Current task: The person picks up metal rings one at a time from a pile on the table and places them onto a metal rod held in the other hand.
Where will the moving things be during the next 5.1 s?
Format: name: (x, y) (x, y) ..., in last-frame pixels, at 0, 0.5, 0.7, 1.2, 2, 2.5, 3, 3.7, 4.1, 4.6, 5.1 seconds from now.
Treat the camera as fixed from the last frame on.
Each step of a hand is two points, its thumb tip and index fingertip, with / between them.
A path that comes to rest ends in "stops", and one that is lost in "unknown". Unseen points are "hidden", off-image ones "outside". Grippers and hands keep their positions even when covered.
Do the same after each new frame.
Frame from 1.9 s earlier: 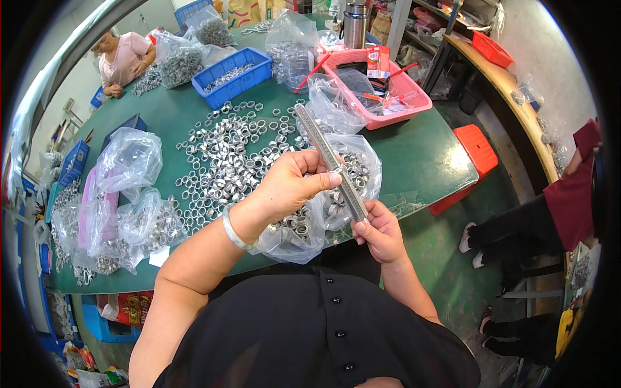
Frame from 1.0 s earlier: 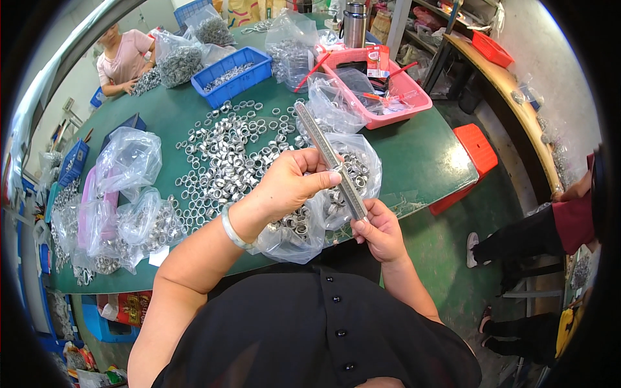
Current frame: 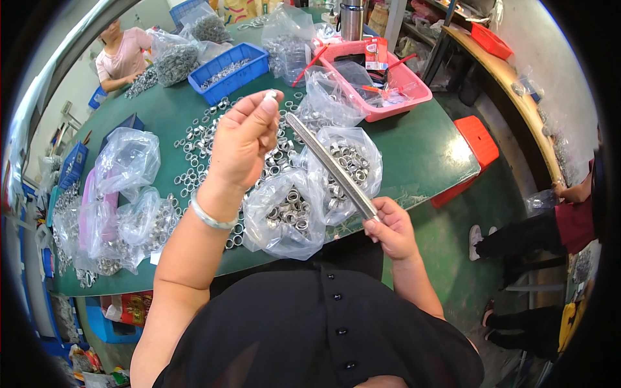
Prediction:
tapered metal ring-sizing rod: (335, 167) (408, 146) (399, 150) (396, 150) (403, 147) (333, 152) (305, 152) (298, 153) (288, 156) (336, 119) (355, 119)
silver metal ring: (273, 96) (308, 129) (320, 142) (321, 129) hidden hidden hidden hidden hidden hidden hidden
clear plastic bag of rings: (285, 213) (285, 213) (285, 213) (285, 213) (285, 213) (285, 213) (285, 213) (285, 213) (285, 213) (286, 215) (311, 214)
left hand: (277, 105)/(286, 98) (339, 158)/(341, 144) (314, 111)/(333, 124) (310, 104)/(328, 109) (280, 96)/(285, 90) (242, 188)/(245, 166) (236, 174)/(236, 159) (227, 206)/(227, 196) (220, 212)/(209, 209) (265, 263)/(254, 205) (297, 229)/(291, 199)
right hand: (370, 222)/(368, 207) (422, 210)/(420, 198) (416, 211)/(415, 199) (414, 210)/(413, 199) (416, 213)/(414, 200) (369, 214)/(368, 199) (346, 208)/(347, 194) (339, 205)/(341, 191) (331, 206)/(334, 192) (363, 193)/(365, 176) (375, 174)/(377, 160)

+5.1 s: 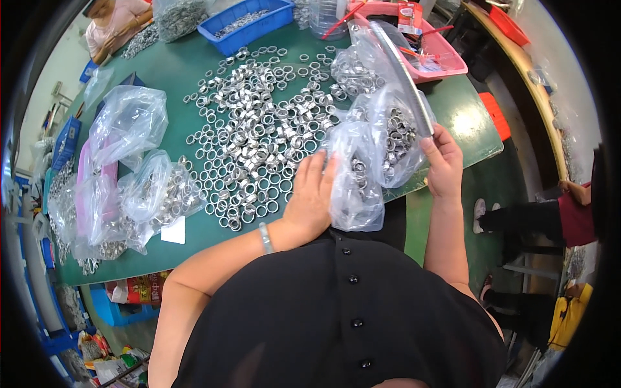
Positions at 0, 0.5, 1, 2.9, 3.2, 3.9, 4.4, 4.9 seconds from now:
tapered metal ring-sizing rod: (406, 80) (426, 75) (407, 79) (377, 103) (369, 108) (335, 131) (314, 131) (311, 134)
clear plastic bag of rings: (355, 177) (372, 165) (357, 164) stops
silver metal ring: hidden hidden hidden hidden (310, 93) (304, 109) (318, 134) (317, 139)
left hand: (336, 193)/(334, 160) (361, 187)/(360, 142) (297, 156)/(297, 145) (314, 109)/(316, 102) (308, 93)/(307, 92) (293, 114)/(296, 70) (307, 140)/(308, 91) (310, 151)/(309, 96)
right hand: (424, 139)/(424, 126) (437, 132)/(438, 124) (429, 152)/(431, 140) (414, 164)/(416, 154) (413, 168)/(413, 158) (391, 182)/(386, 174) (372, 185)/(367, 176) (372, 186)/(366, 176)

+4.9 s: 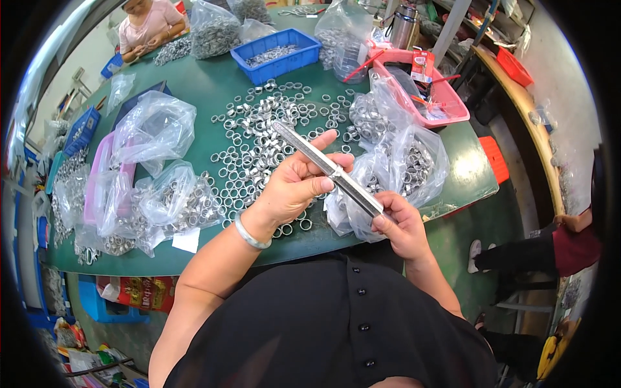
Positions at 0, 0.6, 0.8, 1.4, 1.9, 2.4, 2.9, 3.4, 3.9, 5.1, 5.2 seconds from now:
tapered metal ring-sizing rod: (330, 169) (337, 162) (349, 150) (356, 148) (385, 142) (376, 149) (358, 163) (343, 161) (342, 160) (447, 159) (446, 155)
silver metal ring: (337, 174) (347, 169) (359, 161) (311, 91) hidden hidden hidden hidden hidden hidden hidden
silver metal ring: hidden hidden hidden hidden (335, 142) (331, 129) (317, 119) (343, 159) (341, 158) hidden hidden
left hand: (330, 182)/(333, 136) (343, 177)/(345, 133) (356, 170)/(356, 125) (305, 98)/(310, 70) (340, 146)/(330, 147) (326, 124)/(330, 126) (313, 121)/(319, 101) (345, 171)/(348, 127) (341, 167)/(340, 126) (385, 173)/(398, 179) (390, 173)/(393, 176)
right hand: (377, 218)/(373, 209) (378, 218)/(375, 206) (380, 216)/(377, 200) (390, 213)/(390, 200) (411, 204)/(412, 194) (406, 207)/(406, 198) (395, 214)/(393, 206) (384, 214)/(381, 205) (382, 215)/(380, 204) (458, 220)/(457, 209) (457, 219)/(456, 208)

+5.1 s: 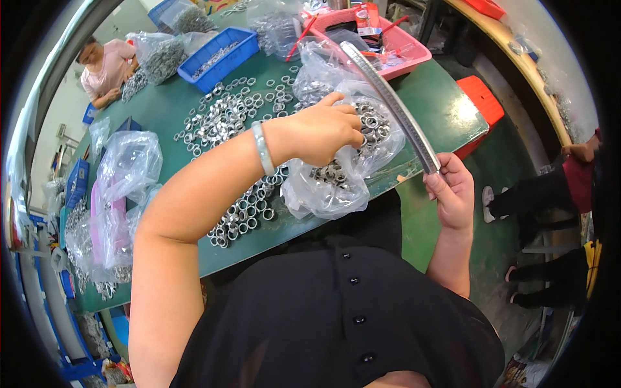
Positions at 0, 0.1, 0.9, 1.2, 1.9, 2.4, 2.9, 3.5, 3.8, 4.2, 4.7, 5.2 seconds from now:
tapered metal ring-sizing rod: (398, 107) (395, 102) (321, 123) (317, 124) (308, 139) (285, 156) (280, 155) (293, 146) (325, 115) (377, 86) (382, 88) (304, 123)
silver metal ring: hidden hidden hidden hidden (257, 140) (276, 157) (286, 164) (201, 121) (236, 89) (291, 49) hidden hidden
left hand: (334, 142)/(351, 145) (340, 141)/(344, 143) (279, 188)/(278, 180) (273, 184)/(276, 178) (251, 143)/(255, 140) (267, 161)/(268, 124) (277, 172)/(275, 129) (195, 127)/(201, 109) (223, 125)/(232, 115) (297, 35)/(303, 38) (307, 58)/(310, 56) (236, 191)/(242, 170)
right hand: (430, 174)/(428, 162) (429, 173)/(426, 161) (375, 183)/(373, 168) (371, 184)/(369, 168) (365, 188)/(365, 175) (345, 196)/(342, 186) (340, 197)/(337, 186) (352, 190)/(351, 179) (376, 171)/(373, 161) (411, 158)/(409, 147) (412, 161)/(409, 149) (359, 182)/(356, 167)

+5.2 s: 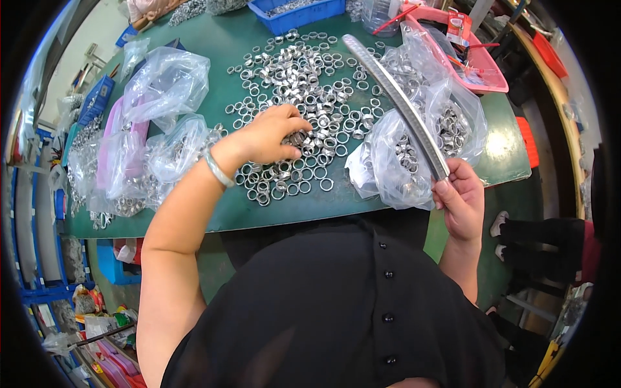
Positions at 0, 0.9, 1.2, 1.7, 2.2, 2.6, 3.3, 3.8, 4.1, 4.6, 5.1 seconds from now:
tapered metal ring-sizing rod: (405, 104) (371, 117) (381, 123) (368, 135) (343, 132) (343, 133) (325, 118) (377, 92) (368, 99) (343, 113) (327, 132)
silver metal ring: hidden hidden (323, 98) (303, 84) (353, 140) (355, 143) (333, 124) (210, 114) hidden hidden hidden
left hand: (294, 146)/(307, 125) (349, 141)/(344, 136) (315, 95)/(319, 96) (293, 86)/(297, 60) (344, 145)/(350, 103) (348, 153)/(353, 106) (328, 127)/(323, 73) (203, 102)/(215, 92) (236, 141)/(236, 137) (256, 163)/(255, 157) (257, 154)/(253, 155)
right hand: (440, 182)/(438, 167) (415, 186)/(414, 173) (423, 189)/(420, 178) (417, 193)/(413, 183) (395, 192)/(392, 184) (396, 193)/(393, 185) (390, 192)/(385, 180) (423, 182)/(414, 167) (418, 182)/(412, 168) (399, 182)/(394, 170) unknown

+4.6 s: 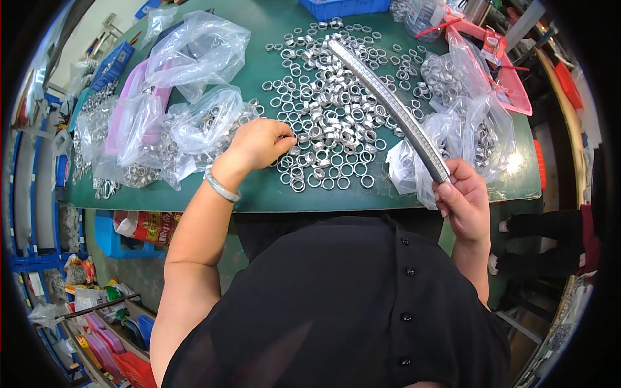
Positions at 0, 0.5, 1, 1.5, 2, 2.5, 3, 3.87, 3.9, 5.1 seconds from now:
tapered metal ring-sizing rod: (397, 108) (378, 123) (360, 138) (361, 141) (337, 138) (333, 139) (337, 137) (346, 133) (348, 132) (522, 143)
silver metal ring: hidden hidden (287, 95) (296, 95) (336, 138) (334, 142) (338, 143) (349, 137) (351, 133) hidden
left hand: (290, 144)/(289, 138) (291, 136)/(287, 136) (272, 100)/(280, 99) (296, 103)/(296, 89) (330, 154)/(341, 129) (330, 160)/(338, 131) (335, 163)/(343, 133) (347, 154)/(353, 125) (347, 151)/(354, 123) (485, 50)/(483, 46)

